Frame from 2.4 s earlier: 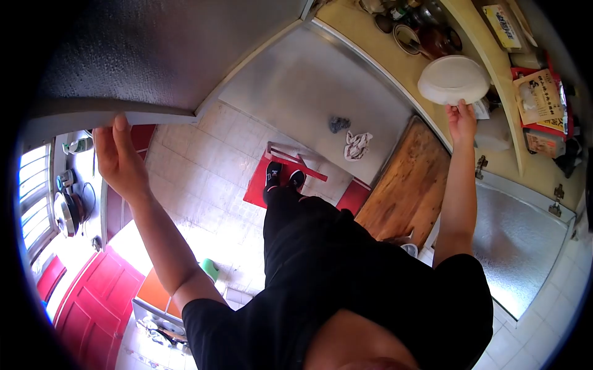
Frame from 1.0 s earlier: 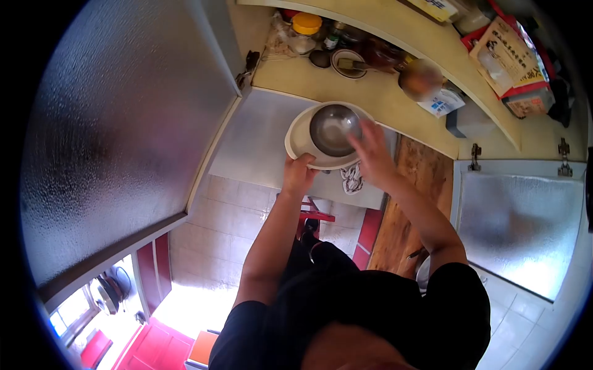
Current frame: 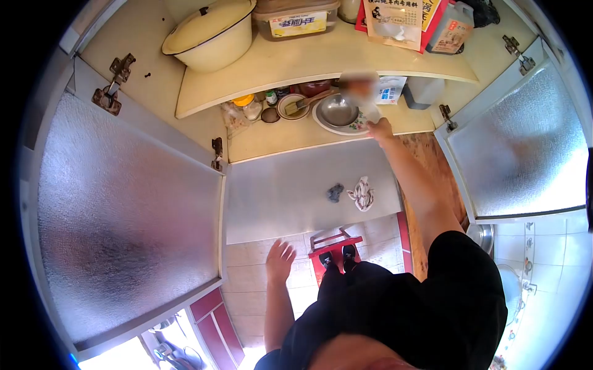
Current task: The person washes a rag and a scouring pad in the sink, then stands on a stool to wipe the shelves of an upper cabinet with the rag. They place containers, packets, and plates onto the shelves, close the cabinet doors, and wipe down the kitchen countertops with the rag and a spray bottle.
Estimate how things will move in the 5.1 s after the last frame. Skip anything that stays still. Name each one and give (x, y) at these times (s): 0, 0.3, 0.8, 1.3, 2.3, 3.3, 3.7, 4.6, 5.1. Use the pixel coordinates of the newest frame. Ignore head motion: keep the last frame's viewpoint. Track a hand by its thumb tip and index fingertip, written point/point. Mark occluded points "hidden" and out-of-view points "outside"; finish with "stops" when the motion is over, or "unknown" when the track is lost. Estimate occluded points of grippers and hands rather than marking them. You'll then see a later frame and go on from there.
orange cabinet door with silver back: (130, 222) (130, 222) (133, 228) (188, 191) (237, 54) (278, 151) (278, 151) hidden hidden
orange cabinet door with silver back: (519, 148) (519, 148) (519, 148) (530, 152) (496, 147) (433, 85) (417, 90) hidden hidden
left hand: (278, 248)/(279, 240) (209, 309)/(210, 305) (163, 325)/(156, 312) (328, 256)/(267, 263) (387, 99)/(361, 71) (324, 268)/(319, 257) (318, 275)/(312, 265) (332, 251)/(324, 241) (326, 246)/(324, 240)
right hand: (365, 122)/(375, 125) (385, 125)/(386, 125) (456, 198)/(454, 202) (478, 211)/(481, 214) (425, 215)/(459, 193) (369, 128)/(396, 106) (361, 187)/(363, 172) (356, 194)/(359, 181) (361, 196)/(362, 185)

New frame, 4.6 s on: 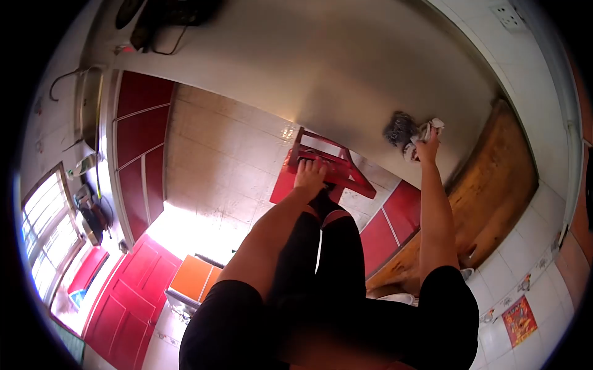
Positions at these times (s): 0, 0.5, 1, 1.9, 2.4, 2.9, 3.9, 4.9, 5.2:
white patterned rag: (423, 135) (427, 133) (427, 164) (438, 187) (461, 140) (412, 32) (282, 52) (392, 216) (270, 238)
steel wool scouring pad: (399, 129) (399, 129) (399, 129) (399, 129) (376, 142) (313, 160) (267, 253) (227, 271) (186, 249)
left hand: (324, 186)/(325, 162) (320, 171)/(326, 160) (316, 169)/(319, 164) (390, 154)/(392, 136) (371, 146)/(376, 134) (319, 163)/(310, 155) (274, 248)/(263, 250) (233, 268)/(222, 270) (193, 249)/(185, 247)
right hand: (417, 138)/(434, 126) (419, 144)/(432, 135) (448, 172)/(449, 166) (431, 177)/(445, 175) (463, 128)/(473, 126) (409, 25)/(414, 23) (271, 53)/(275, 43) (393, 203)/(399, 198) (264, 228)/(266, 216)

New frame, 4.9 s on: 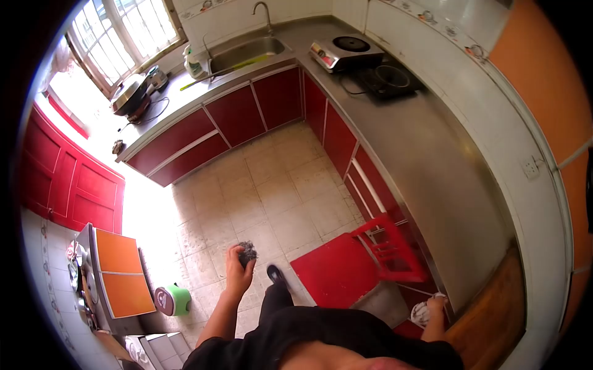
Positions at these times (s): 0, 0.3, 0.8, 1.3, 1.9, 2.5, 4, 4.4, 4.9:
white patterned rag: (425, 312) (346, 254) (288, 130) (315, 68) (277, 57) (323, 36) (223, 69) (184, 80) (202, 77)
steel wool scouring pad: (246, 253) (220, 201) (194, 142) (211, 99) (234, 63) (253, 62) (195, 93) (180, 88) (177, 68)
left hand: (251, 259)/(241, 248) (221, 205)/(215, 195) (192, 141)/(188, 132) (214, 93)/(210, 89) (236, 57)/(233, 54) (257, 57)/(254, 54) (197, 86)/(191, 86) (182, 80)/(176, 81) (185, 60)/(178, 62)
right hand: (430, 299)/(435, 299) (342, 240)/(347, 235) (299, 117)/(303, 119) (307, 72)/(317, 68) (282, 51)/(287, 49) (326, 27)/(329, 27) (215, 78)/(209, 76) (181, 86)/(178, 83) (198, 83)/(193, 82)

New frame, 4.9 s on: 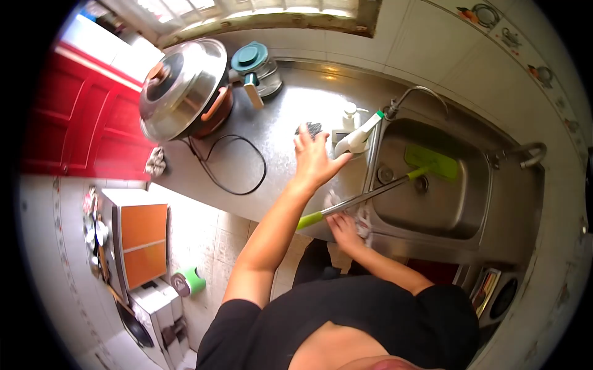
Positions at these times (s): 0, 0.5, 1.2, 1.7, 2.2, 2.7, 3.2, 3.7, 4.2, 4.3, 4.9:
white patterned rag: (352, 218) (398, 156) (339, 184) (311, 86) (356, 119) (362, 164) (360, 69) (293, 67) (288, 82) (303, 77) (428, 94)
steel wool scouring pad: (310, 130) (318, 157) (291, 154) stops
white spray bottle and soap bottle: (353, 135) (353, 135) (350, 128) (292, 112) (310, 120) (348, 111) (356, 114) (344, 120) stops
left hand: (342, 156)/(323, 135) (325, 181)/(324, 162) (356, 125)/(355, 102) (308, 110)/(296, 80) (322, 116)/(313, 89) (348, 105)/(347, 83) (346, 125)/(332, 80) (258, 92)/(251, 95) (256, 102)/(244, 101) (257, 102)/(244, 101) (291, 93)/(277, 90)
right hand: (337, 230)/(330, 216) (406, 150)/(402, 132) (356, 192)/(344, 187) (296, 84)/(292, 79) (360, 90)/(363, 83) (374, 143)/(371, 131) (369, 63)/(357, 54) (288, 63)/(277, 56) (286, 84)/(282, 80) (304, 80)/(300, 78) (455, 111)/(444, 79)

